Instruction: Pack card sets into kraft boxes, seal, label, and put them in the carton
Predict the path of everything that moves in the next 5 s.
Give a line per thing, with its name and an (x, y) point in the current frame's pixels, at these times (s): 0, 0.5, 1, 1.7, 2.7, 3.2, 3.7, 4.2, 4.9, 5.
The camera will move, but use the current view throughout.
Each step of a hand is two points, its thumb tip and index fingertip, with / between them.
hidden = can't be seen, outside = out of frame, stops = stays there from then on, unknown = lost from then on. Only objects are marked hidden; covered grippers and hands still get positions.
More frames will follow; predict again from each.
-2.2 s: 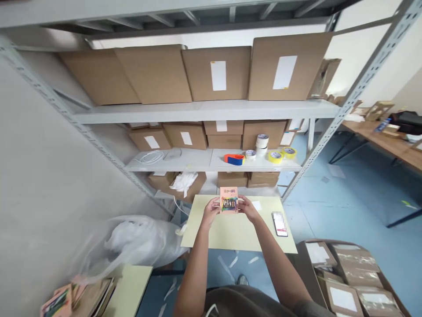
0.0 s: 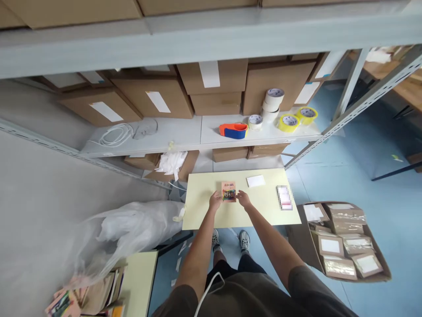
pink card set pack: (229, 191) (226, 192) (194, 185) stops
orange and blue tape dispenser: (233, 131) (233, 131) (233, 131) (233, 131) (224, 136) (231, 179) (261, 204) (269, 206) stops
left hand: (224, 196)/(221, 190) (224, 203)/(224, 196) (192, 195)/(193, 189) (205, 177)/(205, 170) (207, 170)/(206, 163) (208, 186)/(210, 179) (225, 198)/(226, 194) (225, 197)/(225, 192) (120, 255)/(114, 249) (109, 259)/(104, 254)
right hand: (234, 194)/(234, 191) (229, 198)/(228, 197) (193, 190)/(194, 190) (227, 181)/(227, 172) (226, 142)/(224, 138) (234, 186)/(233, 184) (264, 210)/(262, 205) (251, 189)/(251, 184) (151, 229)/(146, 226) (140, 234)/(135, 230)

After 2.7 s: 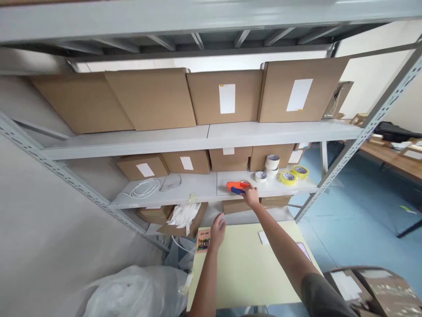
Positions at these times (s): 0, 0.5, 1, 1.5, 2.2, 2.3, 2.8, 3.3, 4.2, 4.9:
orange and blue tape dispenser: (239, 188) (247, 231) (283, 267) (292, 270) stops
white foam wrapping sheet: hidden hidden hidden hidden hidden hidden hidden outside (139, 300) (217, 278)
left hand: (226, 219)/(224, 213) (226, 238)/(228, 230) (244, 255)/(243, 249) (244, 252)/(243, 246) outside outside outside outside (154, 301)/(156, 288) (199, 270)/(196, 269)
right hand: (241, 193)/(239, 190) (252, 238)/(250, 237) (288, 275)/(283, 268) (269, 243)/(267, 237) (165, 295)/(161, 291) (152, 304)/(146, 298) (134, 304)/(131, 293) outside (179, 255)/(185, 255) (251, 240)/(253, 245)

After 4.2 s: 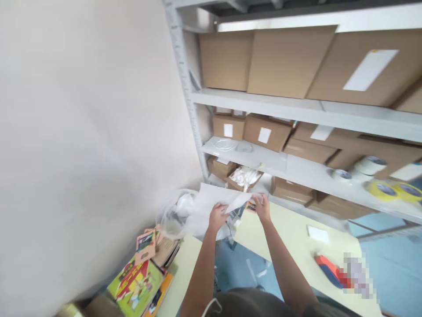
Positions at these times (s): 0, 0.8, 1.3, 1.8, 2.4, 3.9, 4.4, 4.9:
pink card set pack: (253, 205) (253, 205) (253, 205) (253, 205) (253, 205) (250, 199) (258, 223) (257, 223)
orange and blue tape dispenser: (332, 270) (332, 270) (332, 270) (332, 270) (332, 262) (334, 265) stops
white foam wrapping sheet: (221, 207) (270, 227) (268, 225) (268, 234) (277, 237) (273, 236) stops
left hand: (228, 213)/(230, 207) (261, 214)/(256, 212) (260, 208)/(264, 203) (265, 242)/(268, 234) (277, 249)/(280, 238) (245, 202)/(246, 201) (249, 226)/(249, 222) (249, 224)/(249, 223)
right hand: (254, 195)/(255, 198) (310, 219)/(310, 225) (300, 246)/(298, 249) unknown

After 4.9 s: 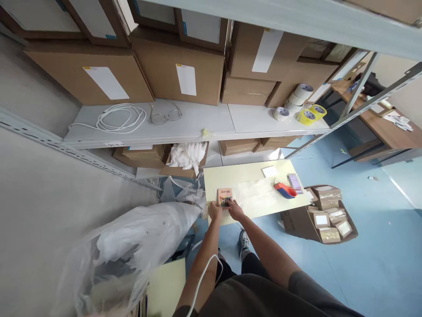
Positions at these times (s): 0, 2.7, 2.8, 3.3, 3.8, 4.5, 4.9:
pink card set pack: (225, 197) (242, 188) (244, 189) (235, 189) (213, 179) (217, 181) (217, 181)
white foam wrapping sheet: (243, 196) (243, 190) (244, 191) (236, 192) (213, 181) (218, 185) (218, 185)
left hand: (218, 204)/(217, 202) (244, 188)/(245, 189) (248, 189)/(248, 190) (233, 194)/(232, 191) (211, 184)/(211, 182) (229, 184)/(222, 178) (263, 187)/(252, 180)
right hand: (230, 210)/(226, 200) (250, 186)/(241, 193) (254, 187)/(248, 191) (245, 189)/(240, 191) (219, 179)/(217, 180) (252, 180)/(247, 170) (278, 182)/(271, 172)

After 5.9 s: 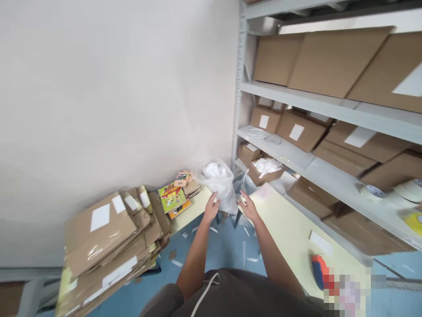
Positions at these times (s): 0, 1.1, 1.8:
kraft box with white labels: (99, 231) (68, 250) (82, 225)
left hand: (221, 198)/(218, 192) (75, 266)/(73, 267) (86, 241)/(92, 235)
right hand: (238, 201)/(238, 192) (121, 242)/(116, 234) (137, 214)/(139, 207)

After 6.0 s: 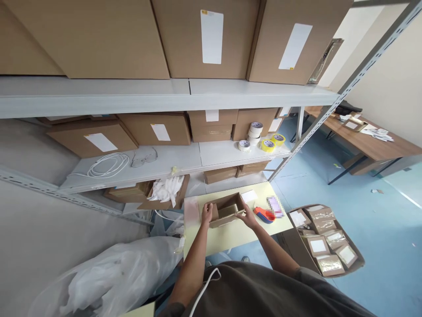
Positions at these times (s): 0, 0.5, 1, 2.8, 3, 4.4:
orange and blue tape dispenser: (264, 215) (264, 215) (264, 215) (264, 215) (264, 215) (237, 216)
kraft box with white labels: (226, 210) (226, 214) (228, 214) (232, 214) (234, 212) hidden
left hand: (214, 203)/(211, 206) (215, 200)/(214, 204) (218, 212)/(216, 211) (225, 213)/(216, 207) (225, 211)/(218, 209) unknown
right hand: (236, 214)/(239, 200) (238, 212)/(239, 208) (238, 212)/(244, 206) (246, 210)/(246, 208) (253, 210)/(254, 202) (239, 221)/(236, 214)

